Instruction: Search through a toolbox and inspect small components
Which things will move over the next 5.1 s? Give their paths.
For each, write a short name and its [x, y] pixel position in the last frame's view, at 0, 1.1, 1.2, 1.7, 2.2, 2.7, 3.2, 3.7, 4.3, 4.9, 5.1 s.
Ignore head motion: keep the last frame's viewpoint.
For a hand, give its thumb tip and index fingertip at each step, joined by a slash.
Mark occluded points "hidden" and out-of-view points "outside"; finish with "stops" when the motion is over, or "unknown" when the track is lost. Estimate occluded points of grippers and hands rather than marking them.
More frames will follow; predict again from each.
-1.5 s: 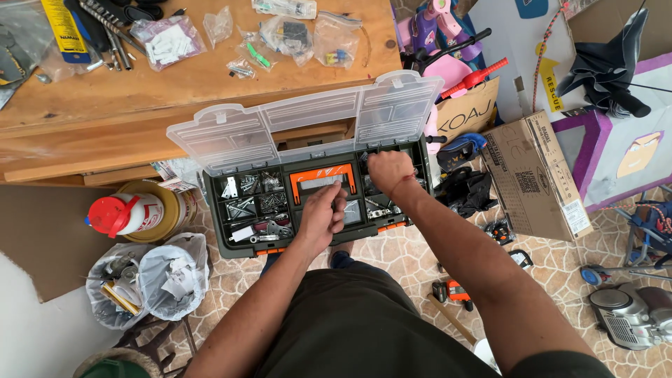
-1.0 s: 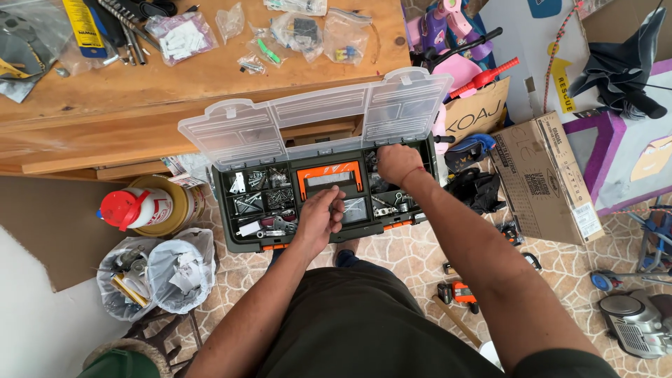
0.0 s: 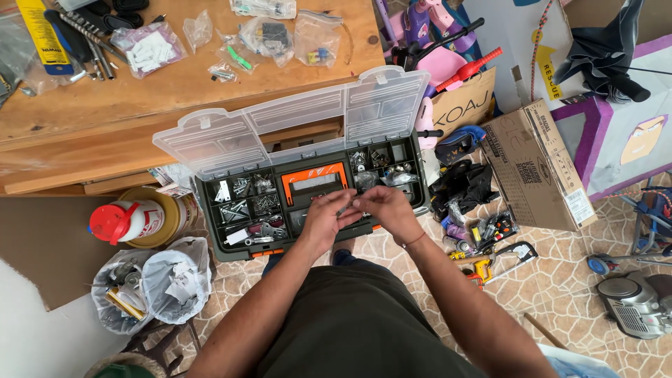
small white plastic clip: hidden hidden hidden hidden hidden [387, 173] [387, 210] [391, 227] [389, 226] [388, 224] [392, 229]
round metal lock cylinder: hidden hidden hidden hidden [317, 222] [325, 226] [335, 230] [352, 238] [347, 238] [347, 237] [345, 246]
left hand: [347, 192]/[354, 191] [344, 204]/[350, 195] [344, 204]/[349, 200] [353, 215]/[353, 214] [320, 204]/[327, 206] [332, 205]/[331, 201] [373, 223]/[373, 199] [388, 237]/[391, 216] [377, 232]/[386, 219] [384, 233]/[384, 214] [397, 242]/[390, 217]
right hand: [353, 203]/[356, 202] [377, 203]/[379, 184] [374, 206]/[376, 193] [360, 195]/[353, 188] [363, 160]/[369, 159] [390, 176]/[389, 172] [395, 219]/[396, 209] [395, 237]/[410, 219] [394, 230]/[410, 229] [397, 231]/[416, 213] [395, 231]/[418, 203]

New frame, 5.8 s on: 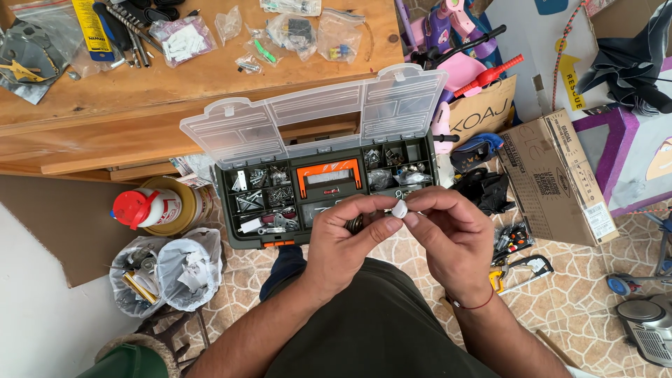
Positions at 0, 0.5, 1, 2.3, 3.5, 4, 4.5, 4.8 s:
small white plastic clip: [399, 209] [398, 216] [400, 217] [394, 213] [388, 211] [381, 215] stops
left hand: [403, 218]/[397, 198] [403, 223]/[397, 198] [398, 218]/[398, 200] [387, 223]/[392, 208] [386, 219]/[382, 207] [381, 220]/[374, 208] [374, 217]/[374, 208] [364, 211]/[378, 211]
right hand: [404, 216]/[412, 207] [405, 222]/[404, 213] [412, 213]/[405, 201] [416, 210]/[403, 209] [397, 212]/[395, 211] [393, 212]/[386, 214] [380, 217]/[382, 212] [383, 214]/[385, 212]

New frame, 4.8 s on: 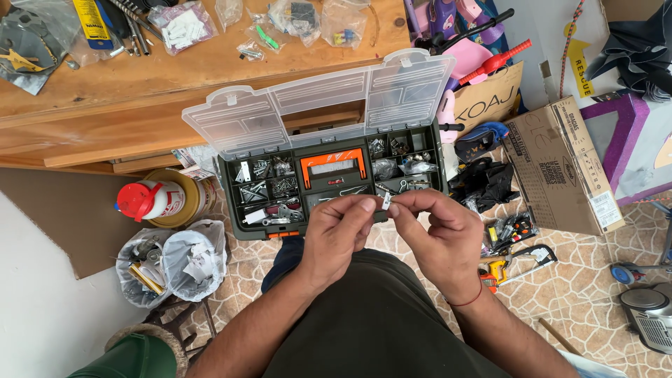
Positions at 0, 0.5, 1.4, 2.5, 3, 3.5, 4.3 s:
small white plastic clip: [386, 202] [380, 209] [379, 213] [214, 59] [219, 57] stops
small flat bronze metal plate: hidden hidden hidden [171, 125] [205, 107] [233, 46] [229, 46]
round metal lock cylinder: hidden hidden hidden [156, 149] [183, 136] [202, 151] hidden
left hand: [370, 201]/[385, 201] [369, 203]/[383, 199] [379, 219]/[378, 204] [99, 122]/[158, 95] [147, 105]/[188, 87] [166, 121]/[210, 106] [261, 131]/[273, 160]
right hand: [391, 204]/[392, 201] [387, 213]/[387, 209] [387, 216]/[386, 212] [211, 59]/[212, 55] [181, 90]/[173, 72] [208, 41]/[210, 38] [432, 127]/[435, 122]

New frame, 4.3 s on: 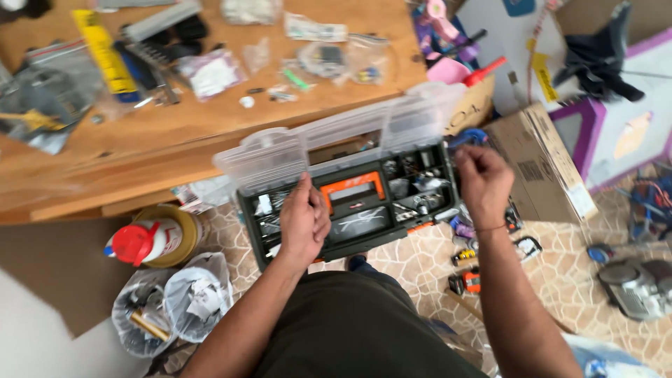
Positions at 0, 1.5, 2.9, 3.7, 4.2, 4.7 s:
left hand: [302, 173]/[317, 200] [365, 219]/[370, 212] [372, 225]/[377, 213] stops
right hand: [458, 153]/[460, 149] [411, 163]/[409, 160] [409, 165]/[410, 168] [417, 168]/[413, 172] [416, 172]/[411, 172] [411, 176]/[408, 174]

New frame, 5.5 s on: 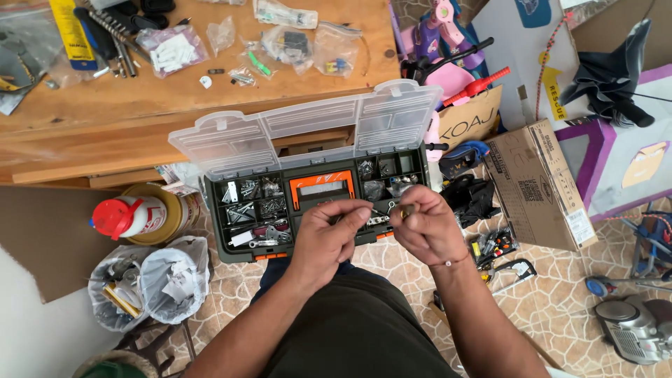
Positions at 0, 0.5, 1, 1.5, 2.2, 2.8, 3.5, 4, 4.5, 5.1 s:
round metal lock cylinder: hidden hidden hidden hidden hidden hidden [296, 218] [295, 240] stops
small brass fitting: [406, 212] [403, 229] [381, 231] hidden hidden hidden hidden hidden hidden hidden
left hand: [367, 212]/[370, 203] [389, 235]/[393, 223] [372, 236]/[373, 223] [292, 238]/[295, 231] [256, 213]/[258, 213] [260, 207]/[269, 206] [293, 202]/[308, 194] [302, 218]/[309, 209] [301, 220]/[312, 216] [302, 221]/[313, 216]
right hand: [407, 221]/[402, 200] [403, 239]/[400, 217] [381, 240]/[384, 218] [293, 239]/[290, 227] [295, 222]/[294, 214] [320, 208]/[312, 206] [342, 210]/[338, 208] [400, 168]/[404, 165] [398, 161]/[395, 160] [390, 163]/[389, 166]

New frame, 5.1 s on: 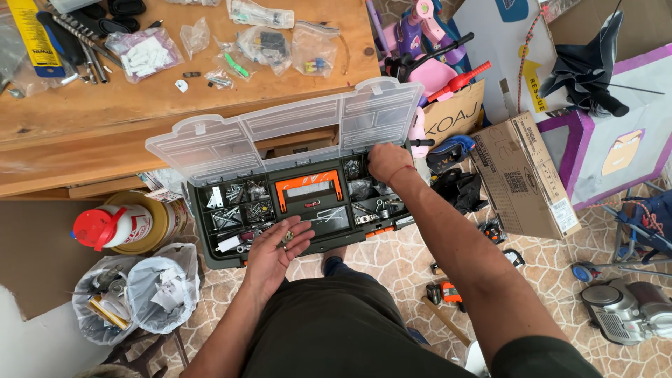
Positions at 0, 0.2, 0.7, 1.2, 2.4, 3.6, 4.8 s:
round metal lock cylinder: [285, 238] [281, 240] [283, 240] [276, 236] [277, 239] [293, 230] [320, 212]
left hand: [286, 223]/[298, 217] [282, 223]/[293, 218] [283, 223]/[295, 217] [264, 214]/[290, 213] [270, 217]/[292, 217] [291, 207]/[311, 209] [316, 199]/[332, 187]
right hand: [375, 161]/[374, 164] [374, 166]/[373, 168] [368, 167]/[367, 166] [371, 169]/[367, 164] [360, 173]/[368, 168] [371, 163]/[372, 160] [360, 195]/[342, 182]

